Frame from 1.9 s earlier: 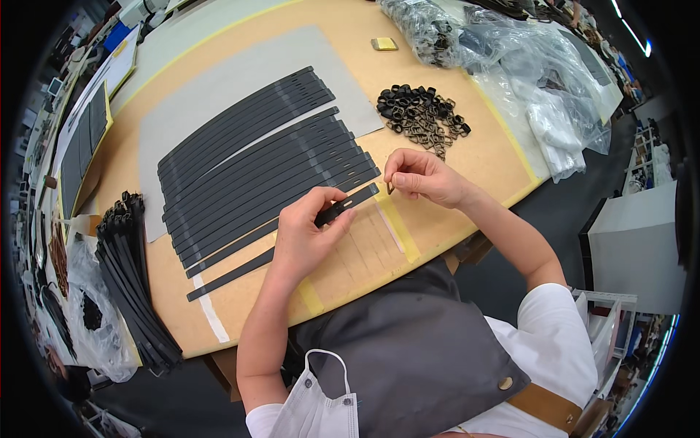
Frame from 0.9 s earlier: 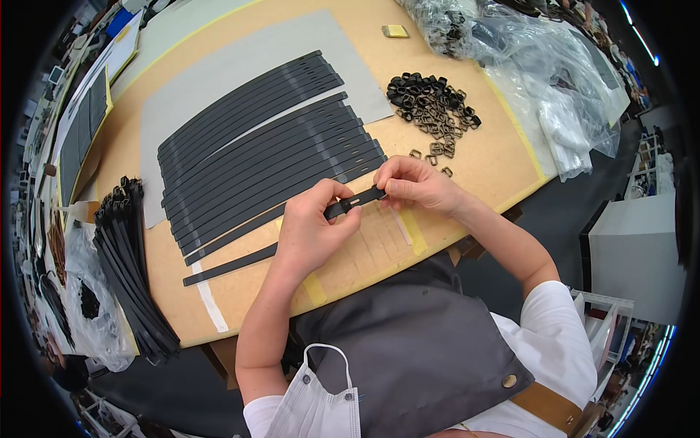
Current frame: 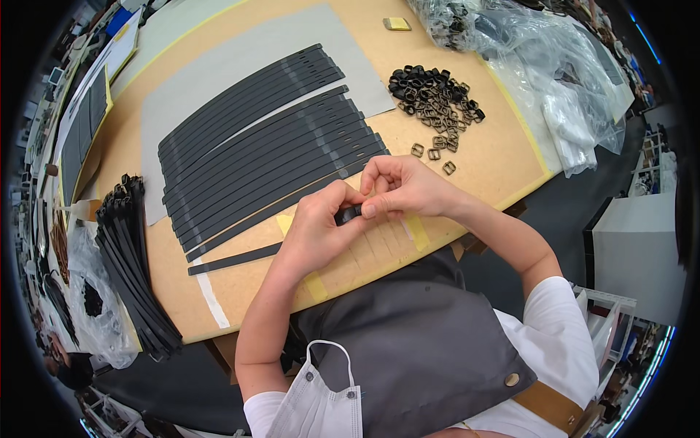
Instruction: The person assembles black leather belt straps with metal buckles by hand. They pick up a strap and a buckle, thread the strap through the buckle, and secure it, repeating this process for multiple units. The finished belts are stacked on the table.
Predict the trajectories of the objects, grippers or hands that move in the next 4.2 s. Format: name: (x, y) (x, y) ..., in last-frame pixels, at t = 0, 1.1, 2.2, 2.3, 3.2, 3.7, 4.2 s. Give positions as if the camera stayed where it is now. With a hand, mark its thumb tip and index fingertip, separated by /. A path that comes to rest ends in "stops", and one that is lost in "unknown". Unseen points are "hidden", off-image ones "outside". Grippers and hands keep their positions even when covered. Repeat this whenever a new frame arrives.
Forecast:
black leather strap: (281, 250) (284, 246) (282, 247) (282, 247) (292, 251) (311, 250) (315, 244)
metal buckle: (361, 209) (356, 200) (383, 183) (383, 183) (397, 198) (412, 197) (409, 197)
black keeper loop: (348, 216) hidden hidden hidden hidden (401, 204) (400, 202)
left hand: (367, 215)/(358, 203) (368, 210)/(360, 193) (357, 211)/(350, 199) (357, 212)/(351, 199) (371, 224)/(366, 207) (382, 230)/(377, 213) (349, 195)/(343, 186)
right hand: (367, 209)/(369, 195) (360, 203)/(360, 204) (363, 200)/(368, 201) (364, 200)/(369, 201) (371, 216)/(382, 225) (409, 169)/(412, 167) (405, 127)/(413, 122)

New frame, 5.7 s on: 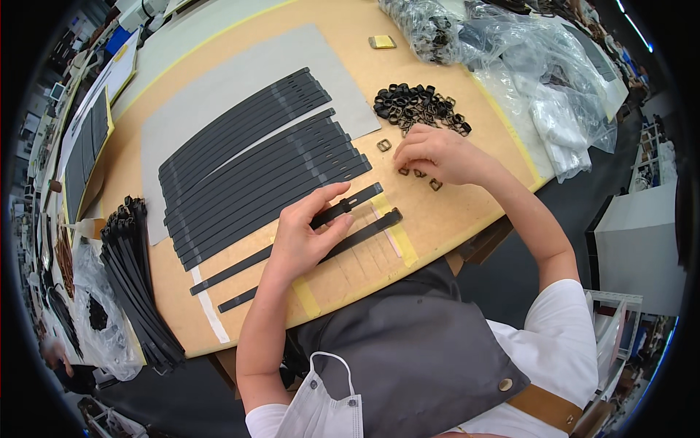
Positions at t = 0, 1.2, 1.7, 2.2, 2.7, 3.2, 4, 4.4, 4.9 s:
metal buckle: (404, 170) (393, 184) (379, 192) (359, 210) (355, 214) (357, 207) (366, 212) (365, 209) (373, 198)
black keeper loop: (345, 205) (333, 211) (337, 213) (340, 218) (344, 219) (347, 214) (354, 216) (345, 224) hidden
left hand: (349, 217)/(343, 188) (344, 216)/(337, 204) (350, 217)/(341, 206) (353, 222)/(346, 210) (357, 225)/(351, 212) (353, 221)/(345, 209) (353, 228)/(349, 213) (355, 229)/(350, 213) (347, 225)/(338, 215)
right hand: (411, 165)/(403, 162) (398, 183)/(401, 177) (385, 186)/(388, 183) (367, 208)/(368, 201) (362, 212)/(363, 198) (356, 203)/(362, 191) (368, 204)/(355, 199) (355, 220)/(354, 218) (355, 212)/(359, 212)

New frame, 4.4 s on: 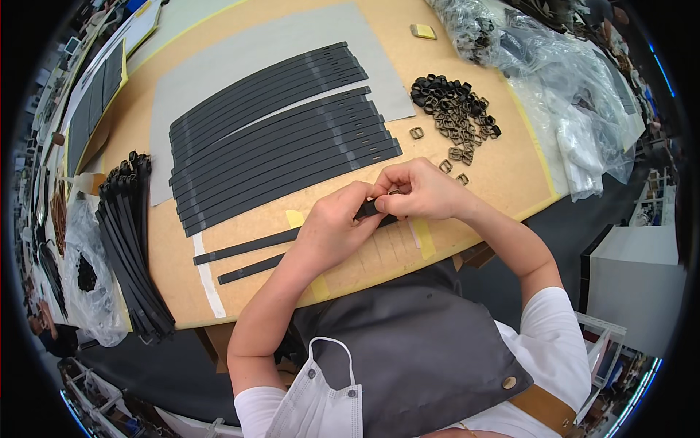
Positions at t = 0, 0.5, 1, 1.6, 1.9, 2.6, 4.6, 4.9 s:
black leather strap: (294, 234) (292, 231) (291, 231) (291, 231) (293, 230) (296, 232) (316, 233) (316, 233)
black leather strap: (288, 189) (288, 189) (288, 189) (288, 189) (288, 189) (288, 189) (289, 204) (290, 209)
metal buckle: (392, 194) (401, 183) (400, 182) (400, 184) (400, 182) hidden (407, 195) (407, 195)
black keeper loop: (370, 207) hidden hidden hidden hidden hidden (397, 199) (397, 199)
left hand: (379, 213)/(376, 195) (371, 208)/(364, 196) (369, 207)/(362, 197) (369, 207)/(363, 194) (370, 207)/(366, 194) (367, 215)/(375, 187) (371, 162)/(362, 146) (371, 163)/(360, 145)
right hand: (380, 204)/(378, 202) (381, 196)/(384, 197) (378, 195)/(384, 197) (381, 196)/(385, 197) (379, 195)/(384, 194) (373, 206)/(380, 210) (402, 134)/(399, 123) (397, 133)/(395, 118)

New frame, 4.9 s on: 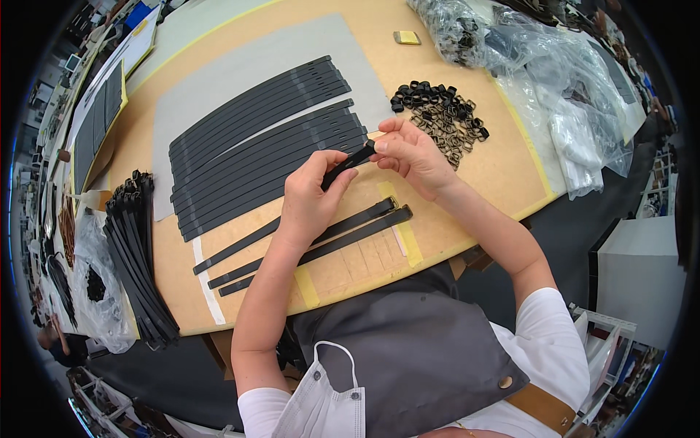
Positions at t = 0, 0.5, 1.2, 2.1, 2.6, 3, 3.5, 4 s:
metal buckle: (400, 142) (400, 142) (383, 171) (362, 197) (362, 197) (359, 182) (366, 181) (373, 185)
black keeper loop: (370, 147) (343, 178) (340, 184) (350, 199) (351, 201) (345, 189) (356, 186) (359, 192)
left hand: (354, 175)/(343, 158) (356, 180)/(348, 168) (351, 186)/(343, 176) (361, 206)/(354, 194) (364, 206)/(354, 196) (356, 193)/(348, 178) (355, 196)/(348, 182) (357, 201)/(349, 186)
right hand: (378, 144)/(377, 128) (408, 126)/(411, 121) (389, 176)/(392, 170) (372, 200)/(371, 192) (368, 201)/(368, 187) (365, 177)/(365, 169) (372, 174)/(361, 171) (363, 189)/(366, 192)

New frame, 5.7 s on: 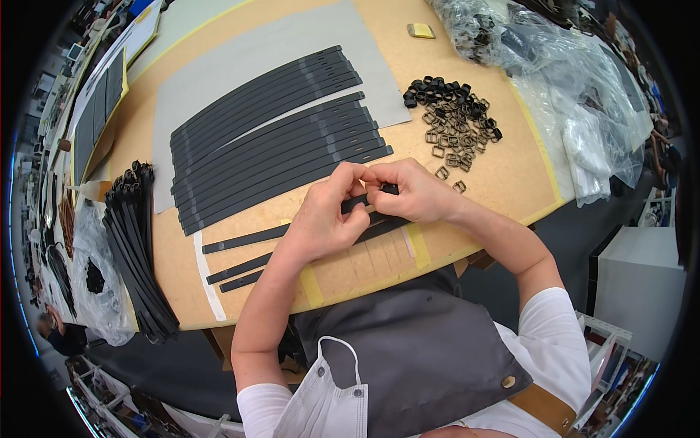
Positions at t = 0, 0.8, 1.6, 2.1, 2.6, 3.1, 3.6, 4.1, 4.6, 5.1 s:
black leather strap: (290, 230) (304, 228) stops
black leather strap: (283, 186) (284, 190) (285, 205) (275, 209) (282, 219) stops
metal buckle: hidden hidden hidden hidden hidden (442, 173) (437, 172) (433, 169) (412, 163) (404, 162)
black keeper loop: hidden hidden (397, 146) (382, 148) (355, 178) (348, 177) stops
left hand: (354, 206)/(369, 180) (349, 178)/(349, 166) (355, 189)/(346, 181) (347, 172)/(345, 157) (367, 188)/(362, 164) (358, 183)/(351, 169) stops
right hand: (371, 196)/(372, 200) (413, 109)/(413, 104) (397, 153)/(394, 145) (388, 146)/(381, 137) (362, 174)/(357, 157) (433, 131)/(432, 133) (441, 175)/(445, 172) (441, 167)/(444, 158) (424, 165)/(422, 157) (417, 160)/(416, 152)

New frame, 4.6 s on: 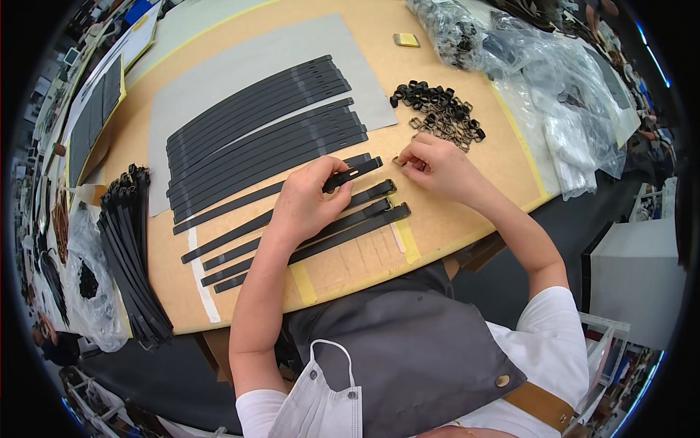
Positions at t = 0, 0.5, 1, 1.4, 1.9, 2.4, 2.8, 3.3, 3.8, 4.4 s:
metal buckle: (399, 162) (392, 162) (392, 162) (387, 153) (377, 142) (365, 149) (351, 173) (358, 181) (355, 177) (354, 161)
black keeper loop: (340, 177) (337, 177) (335, 176) (333, 174) (332, 173) (327, 171) (338, 181) (346, 188) (345, 180) (343, 169)
left hand: (348, 184)/(342, 170) (346, 183)/(340, 170) (345, 181)/(338, 169) (343, 179)/(335, 167) (342, 179)/(333, 168) (339, 176)/(331, 163) (348, 186)/(340, 173) (355, 197)/(351, 181) (352, 196)/(347, 182) (343, 181)/(334, 167)
right hand: (410, 165)/(409, 158) (404, 161)/(403, 153) (404, 145)/(404, 137) (386, 160)/(392, 150) (377, 136)/(374, 137) (374, 147)/(370, 144) (359, 179)/(358, 170) (365, 189)/(361, 175) (349, 188)/(349, 175) (379, 143)/(367, 148)

